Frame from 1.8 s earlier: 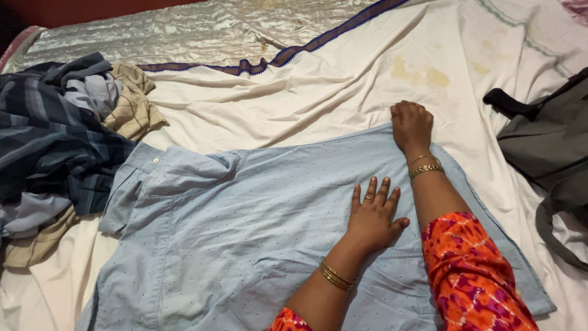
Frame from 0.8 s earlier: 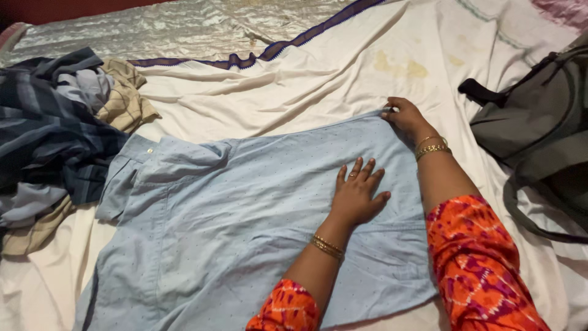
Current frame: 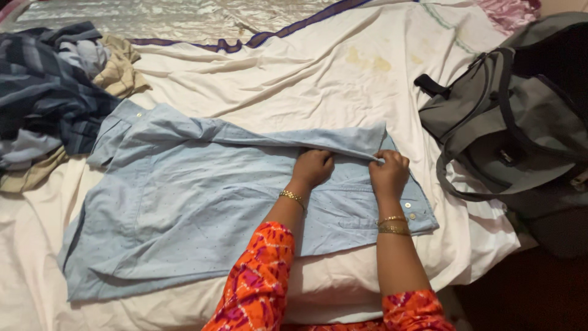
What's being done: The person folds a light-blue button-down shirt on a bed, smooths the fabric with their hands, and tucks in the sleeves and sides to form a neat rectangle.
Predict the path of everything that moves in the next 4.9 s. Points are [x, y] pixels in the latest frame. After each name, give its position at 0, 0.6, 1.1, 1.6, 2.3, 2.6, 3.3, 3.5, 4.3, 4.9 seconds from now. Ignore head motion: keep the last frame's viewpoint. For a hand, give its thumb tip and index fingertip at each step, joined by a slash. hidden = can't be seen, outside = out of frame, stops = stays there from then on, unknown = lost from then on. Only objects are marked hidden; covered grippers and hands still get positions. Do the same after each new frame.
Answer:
light-blue button-down shirt: [248, 193] [240, 202] [240, 201] [243, 197] [239, 195] [242, 198] [252, 192] [252, 193] [255, 200] [266, 208]
left hand: [330, 158]/[329, 160] [309, 189]/[313, 178] [308, 186]/[306, 175] [311, 184]/[301, 176] [304, 185]/[295, 171] [304, 189]/[292, 174] [195, 136]/[183, 130] [185, 133]/[181, 132] [219, 190]/[210, 163] [164, 263]/[148, 248]
right hand: [373, 162]/[374, 156] [393, 161]/[393, 160] [392, 175]/[388, 176] [389, 182]/[381, 184] [280, 146]/[278, 145] [276, 148]/[275, 143] [273, 163]/[276, 156] [274, 165]/[278, 152] [280, 185]/[278, 171] [326, 173]/[322, 167]

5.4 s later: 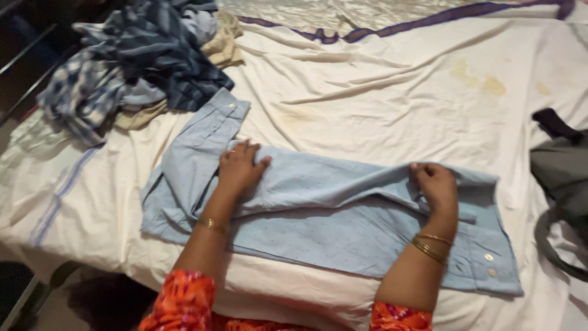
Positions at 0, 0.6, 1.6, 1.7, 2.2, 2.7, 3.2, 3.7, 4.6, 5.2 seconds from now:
light-blue button-down shirt: [312, 204] [320, 201] [314, 199] [315, 199] [316, 197] [318, 196] [316, 196] [318, 186] [313, 198] [316, 198]
left hand: [268, 159]/[257, 145] [262, 147]/[257, 147] [265, 144]/[260, 144] [266, 144]/[260, 144] [262, 142]/[257, 144] [261, 143]/[256, 144] [262, 143]/[256, 144] [261, 143]/[255, 142] [258, 144]/[251, 144] [258, 139]/[254, 141]
right hand: [411, 167]/[411, 177] [500, 178]/[505, 177] [488, 222]/[481, 206] [493, 239]/[480, 225] [489, 180]/[518, 190] [494, 174]/[500, 166] [490, 162]/[496, 166] [254, 169]/[269, 144] [462, 161]/[493, 158] [376, 148]/[400, 129]

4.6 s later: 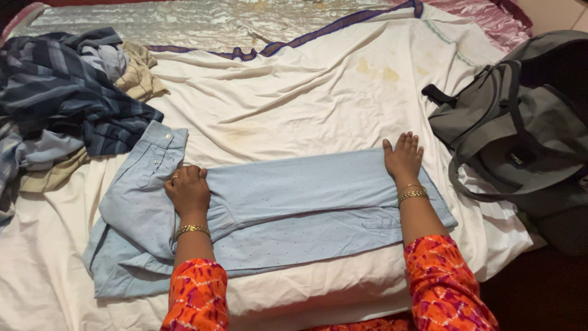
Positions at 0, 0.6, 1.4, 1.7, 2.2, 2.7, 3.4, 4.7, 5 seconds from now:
light-blue button-down shirt: [274, 208] [276, 207] [265, 211] [269, 216] [271, 231] [272, 220] [261, 215] [271, 216] [271, 215]
left hand: [204, 170]/[197, 172] [203, 165]/[198, 169] [185, 169]/[165, 167] [139, 155]/[112, 143] [273, 209]/[278, 196] [172, 244]/[164, 226] [160, 176]/[157, 176] [173, 177]/[173, 174] [177, 177]/[174, 173]
right hand: [385, 141]/[405, 132] [317, 146]/[332, 125] [293, 163]/[292, 154] [319, 147]/[308, 140] [337, 147]/[298, 151] [369, 146]/[339, 147] [367, 143]/[350, 165] [393, 159]/[399, 163] [403, 157]/[408, 161]

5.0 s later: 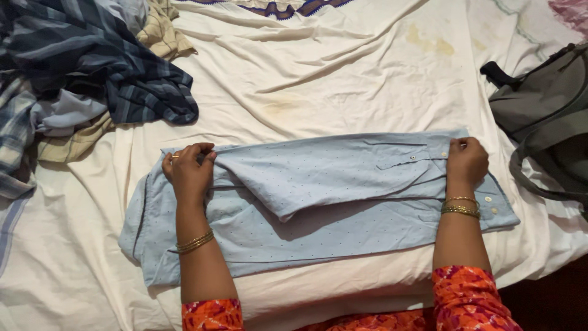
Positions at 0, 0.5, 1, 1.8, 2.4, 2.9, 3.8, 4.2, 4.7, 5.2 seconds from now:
light-blue button-down shirt: [314, 198] [305, 205] [310, 187] [297, 187] [295, 188] [299, 189] [328, 192] [319, 199] [311, 206] [323, 198]
left hand: [216, 155]/[212, 150] [207, 152]/[208, 148] [201, 145]/[190, 134] [201, 141]/[192, 141] [205, 146]/[195, 162] [206, 156]/[199, 164] [313, 177]/[302, 146] [301, 173]/[298, 144] [301, 171]/[293, 147] [307, 166]/[302, 146]
right hand: [458, 141]/[462, 144] [301, 165]/[299, 154] [258, 235]/[275, 219] [260, 237]/[279, 227] [267, 234]/[278, 226] [269, 232]/[279, 230] [278, 211]/[285, 205] [271, 165]/[277, 135] [299, 146]/[318, 129] [377, 136]/[401, 124]

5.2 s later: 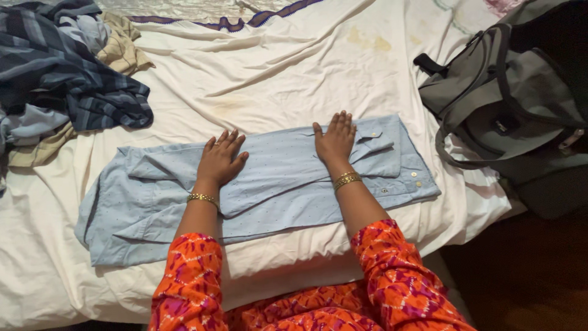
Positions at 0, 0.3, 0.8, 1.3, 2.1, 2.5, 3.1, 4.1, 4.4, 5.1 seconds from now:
left hand: [246, 154]/[242, 136] [243, 154]/[240, 137] [245, 153]/[239, 135] [239, 161]/[231, 142] [250, 213]/[236, 179] [234, 225]/[243, 193] [230, 208]/[237, 198] [261, 155]/[253, 140] [258, 160]/[247, 144] [263, 159]/[245, 143]
right hand: [314, 124]/[338, 112] [333, 121]/[358, 110] [339, 128]/[362, 113] [350, 150]/[374, 135] [358, 158]/[380, 144] [378, 151]/[393, 142] [390, 147]/[401, 140] [267, 164]/[263, 144] [272, 152]/[288, 128] [323, 135]/[330, 122]

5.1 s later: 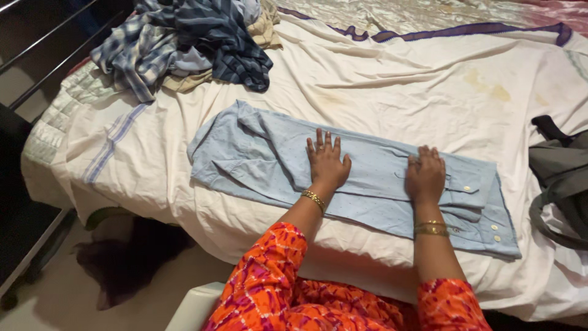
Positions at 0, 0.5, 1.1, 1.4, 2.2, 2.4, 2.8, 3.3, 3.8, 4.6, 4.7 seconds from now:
light-blue button-down shirt: [340, 178] [340, 178] [340, 178] [340, 178] [340, 178] [340, 178] [340, 178] [340, 178] [340, 178] [329, 173] [329, 173]
left hand: [348, 156]/[336, 136] [342, 162]/[332, 137] [343, 165]/[331, 137] [344, 165]/[333, 142] [347, 161]/[337, 139] [347, 161]/[336, 139] [346, 160]/[334, 138] [294, 141]/[279, 121] [269, 115]/[259, 104] [261, 112]/[257, 112] [261, 113]/[259, 111]
right hand: [412, 157]/[423, 148] [301, 161]/[315, 140] [302, 144]/[311, 129] [339, 130]/[334, 120] [422, 135]/[406, 127] [436, 141]/[417, 131] [465, 150]/[441, 139] [461, 147]/[437, 136] [456, 146]/[432, 135] stops

